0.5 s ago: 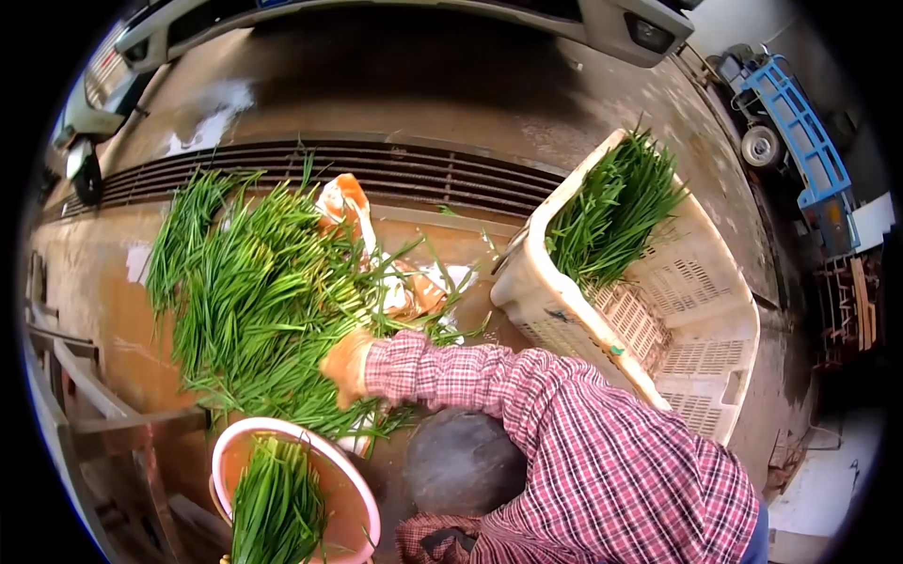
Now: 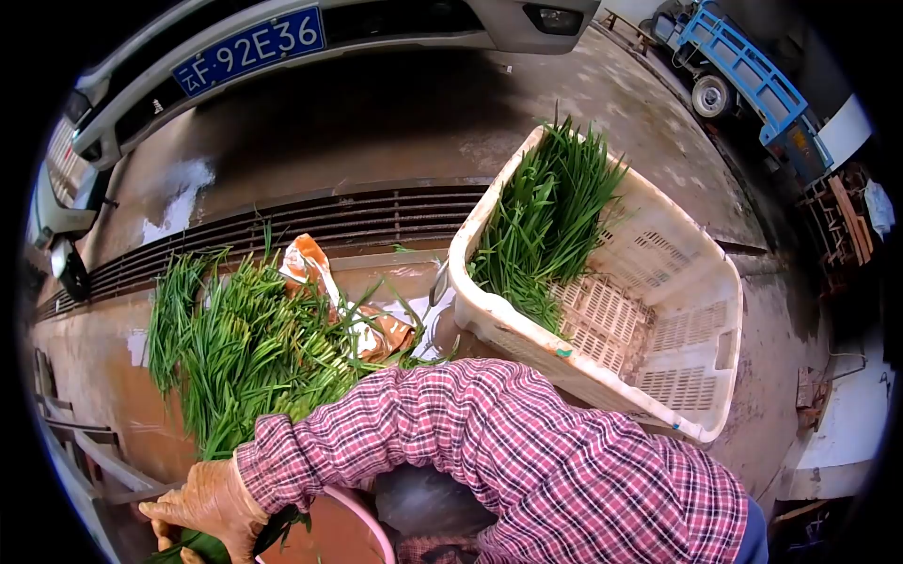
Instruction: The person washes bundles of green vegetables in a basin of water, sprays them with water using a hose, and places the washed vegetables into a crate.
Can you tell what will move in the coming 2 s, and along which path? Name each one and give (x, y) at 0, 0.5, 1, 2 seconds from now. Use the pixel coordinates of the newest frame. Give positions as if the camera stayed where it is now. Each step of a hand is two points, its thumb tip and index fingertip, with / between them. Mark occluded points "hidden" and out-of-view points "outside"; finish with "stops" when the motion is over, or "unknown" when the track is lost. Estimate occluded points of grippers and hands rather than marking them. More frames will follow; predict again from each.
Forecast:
bundle of long green leafy vegetables: (219, 544) (128, 518) (276, 116) (626, 233)
left hand: (188, 494)/(152, 460) (113, 458)/(93, 441) (121, 481)/(111, 414) unknown
right hand: outside/(150, 524) (181, 538)/(118, 473) (230, 172)/(220, 60) (616, 236)/(633, 239)

